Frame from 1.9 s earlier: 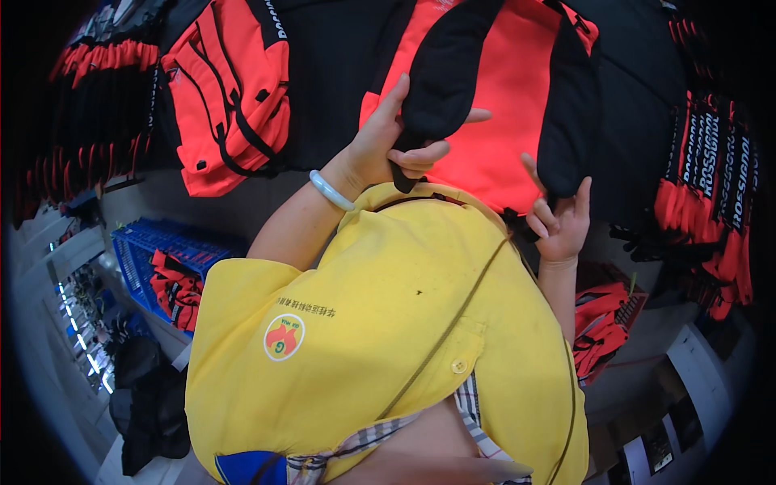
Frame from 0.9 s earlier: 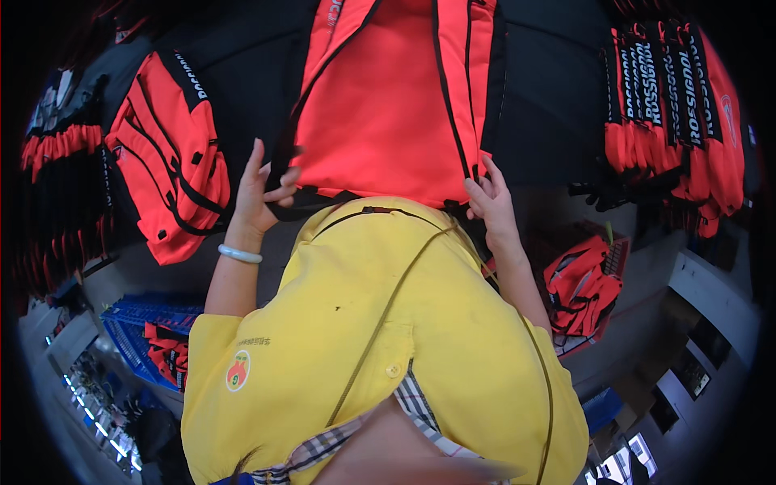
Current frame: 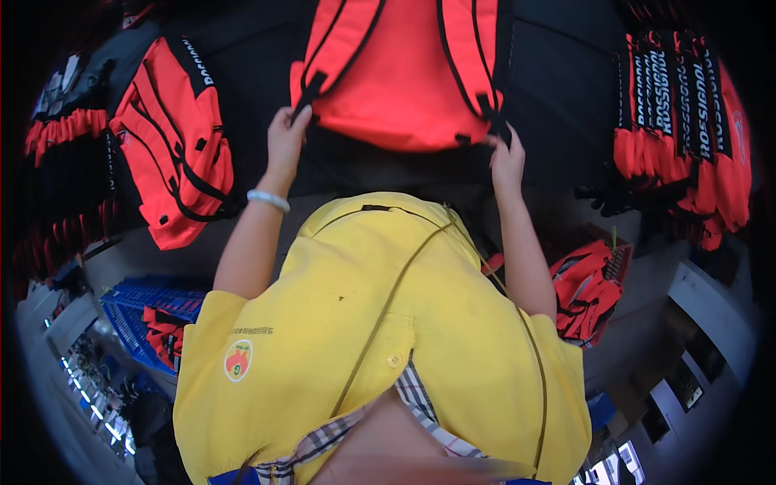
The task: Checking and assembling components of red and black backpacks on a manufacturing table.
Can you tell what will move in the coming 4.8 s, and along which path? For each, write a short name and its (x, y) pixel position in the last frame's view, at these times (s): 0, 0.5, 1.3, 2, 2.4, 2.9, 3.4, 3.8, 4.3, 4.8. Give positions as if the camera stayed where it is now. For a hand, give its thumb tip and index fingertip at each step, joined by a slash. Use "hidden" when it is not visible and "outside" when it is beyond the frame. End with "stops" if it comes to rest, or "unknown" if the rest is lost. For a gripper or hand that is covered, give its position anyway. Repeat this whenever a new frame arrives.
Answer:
red and black backpack: (400, 55) (396, 73) (396, 69) (383, 76) (387, 84) (396, 74) (399, 93) (398, 85) (400, 73) (403, 64)
left hand: (311, 114)/(303, 120) (273, 196)/(263, 190) (355, 205)/(397, 141) (333, 148)/(378, 146) (334, 162)/(368, 157) (280, 190)/(289, 187) (272, 156)/(277, 152) (298, 126)/(313, 124) (322, 115)/(324, 129) (347, 125)/(339, 105)
right hand: (492, 138)/(493, 125) (491, 217)/(500, 210) (468, 164)/(436, 146) (430, 148)/(394, 143) (433, 155)/(400, 164) (511, 189)/(494, 197) (490, 145)/(475, 157) (477, 137)/(471, 152) (478, 139)/(475, 154) (509, 149)/(509, 167)

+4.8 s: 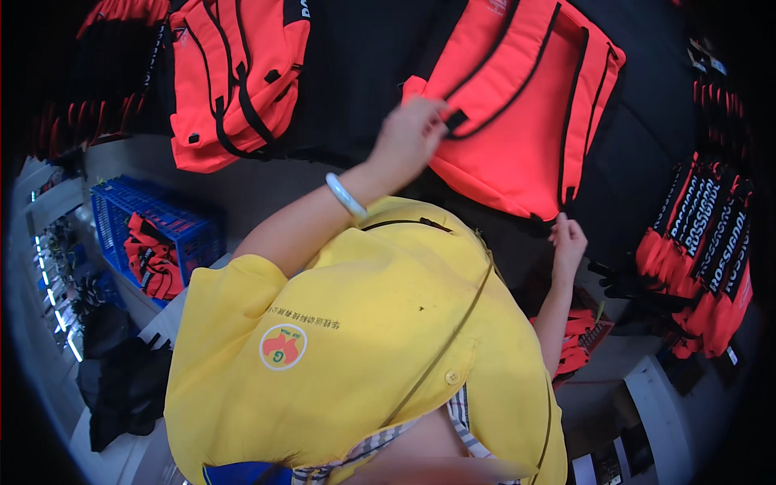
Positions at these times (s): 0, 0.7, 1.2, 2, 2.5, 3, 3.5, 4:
red and black backpack: (515, 97) (519, 96) (670, 157) (519, 106) (515, 105) (501, 112) (497, 97) (583, 160)
left hand: (444, 130)/(446, 107) (423, 81)/(393, 51) (474, 118)/(466, 99) (479, 185)/(486, 143) (422, 109)/(424, 75) (419, 154)/(399, 132) (359, 111)/(346, 99) (457, 112)/(466, 101)
right hand: (562, 214)/(555, 229) (575, 199)/(568, 196) (657, 202)/(679, 166) (474, 222)/(493, 194) (468, 247)/(467, 237) (559, 222)/(566, 215) (556, 185)/(564, 188) (614, 225)/(630, 230)

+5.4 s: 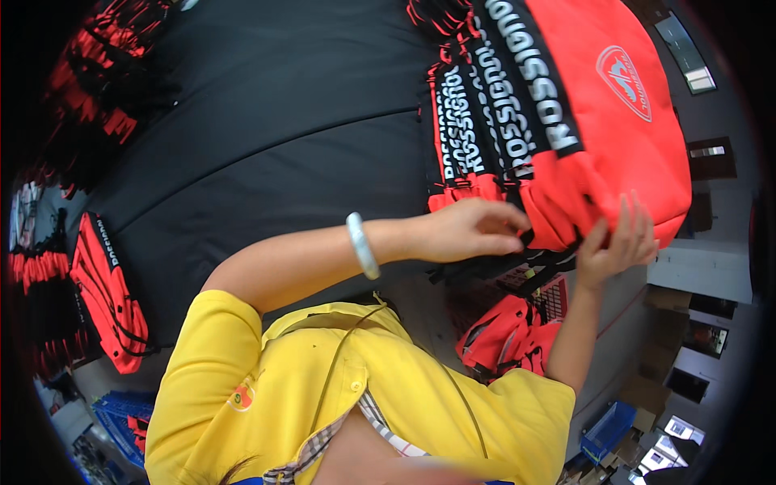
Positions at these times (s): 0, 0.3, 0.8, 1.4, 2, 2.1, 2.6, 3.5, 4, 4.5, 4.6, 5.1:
red and black backpack: (600, 109) (578, 83) (469, 108) (145, 294) stops
red and black backpack: (109, 289) (109, 289) (113, 287) (63, 217) (186, 244) (187, 245) (161, 283) (193, 269) (152, 276) (145, 280) (147, 275) (131, 292)
left hand: (511, 246)/(523, 222) (281, 254)/(287, 242) (120, 336)/(132, 349) unknown
right hand: (598, 213)/(624, 196) (606, 197)/(623, 183) (189, 288)/(184, 268) (187, 198)/(180, 178) (260, 256)/(275, 237) (262, 266)/(273, 248) (167, 309)/(169, 298) (225, 323)/(218, 313) (202, 203)/(195, 189) (151, 287)/(161, 285) (159, 285)/(170, 286) (149, 318)/(141, 304)

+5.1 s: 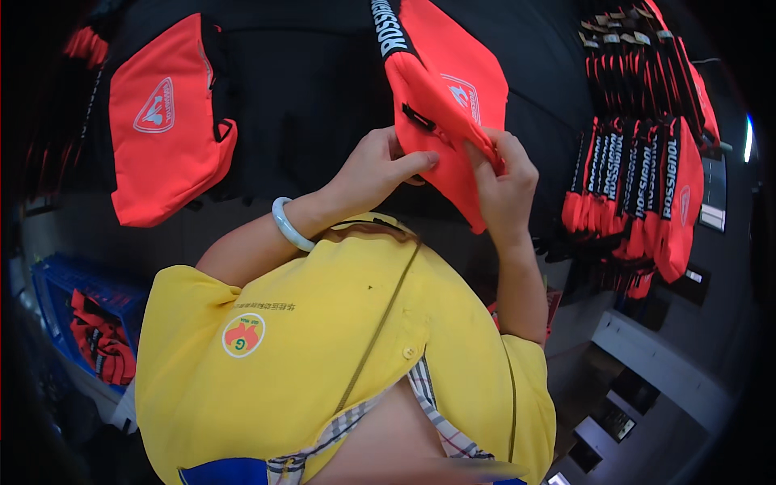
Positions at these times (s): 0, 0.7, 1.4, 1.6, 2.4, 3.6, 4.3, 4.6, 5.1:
red and black backpack: (449, 103) (455, 111) (449, 128) (445, 137) (437, 147) (480, 113) (513, 106) (529, 93) (558, 108)
left hand: (435, 157)/(437, 151) (424, 200)/(428, 188) (400, 134)/(419, 144) (411, 124)/(434, 138) (285, 122)/(306, 125) (307, 146)/(320, 109) (456, 56)/(460, 72) (472, 30)/(479, 53) (496, 34)/(502, 59)
right hand: (468, 151)/(477, 131) (523, 159)/(529, 147) (450, 219)/(459, 200) (459, 242)/(468, 234) (513, 235)/(504, 207) (570, 140)/(566, 121) (535, 123)/(534, 116) (575, 113)/(579, 107) (523, 95)/(556, 82)

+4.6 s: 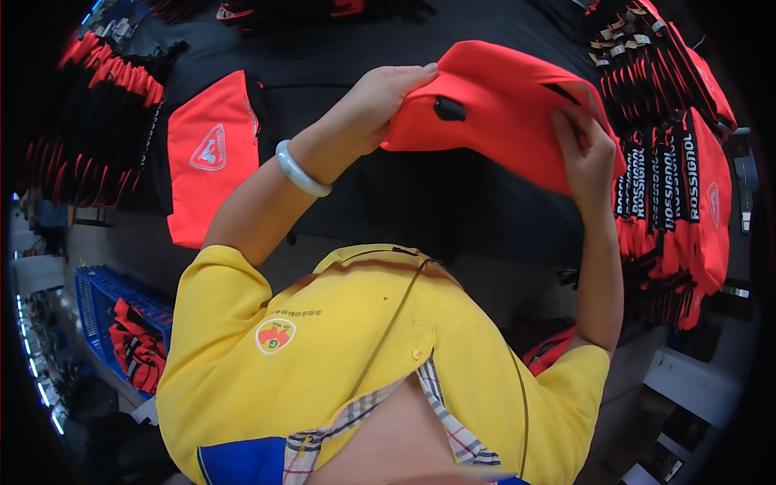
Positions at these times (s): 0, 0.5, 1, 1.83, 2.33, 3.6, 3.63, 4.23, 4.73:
red and black backpack: (503, 109) (527, 115) (511, 113) (498, 133) (513, 118) (455, 77) (455, 74) (414, 70) (380, 97)
left hand: (435, 65)/(450, 84) (462, 64)/(477, 85) (466, 68)/(481, 87) (473, 87)/(483, 106) (438, 58)/(459, 75) (295, 46)/(324, 41) (296, 46)/(325, 42) (267, 55)/(289, 52) (206, 79)/(225, 72)
right hand: (554, 119)/(560, 114) (486, 109)/(504, 87) (507, 108)/(517, 106) (516, 123)/(509, 112) (603, 158)/(593, 147) (558, 114)/(573, 107) (556, 113)/(570, 105) (547, 76)/(541, 65) (471, 145)/(471, 136)

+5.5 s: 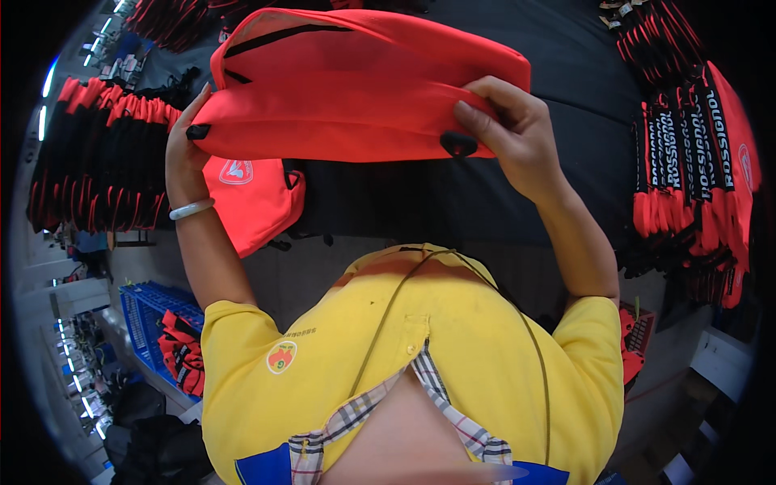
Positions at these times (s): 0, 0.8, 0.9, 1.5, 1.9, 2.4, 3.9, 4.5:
red and black backpack: (361, 91) (358, 76) (359, 78) (375, 82) (378, 84) (375, 84) (373, 185) (386, 184)
left hand: (199, 97)/(217, 88) (206, 88)/(224, 82) (207, 89)/(225, 83) (217, 86)/(235, 82) (223, 86)/(241, 85) (233, 91)/(252, 78) (293, 215)/(299, 221) (298, 218)/(303, 226)
right hand: (457, 115)/(452, 106) (455, 101)/(458, 82) (455, 100)/(460, 85) (495, 85)/(480, 93) (502, 92)/(484, 101) (491, 99)/(473, 109) (478, 212)/(480, 215) (484, 197)/(476, 211)

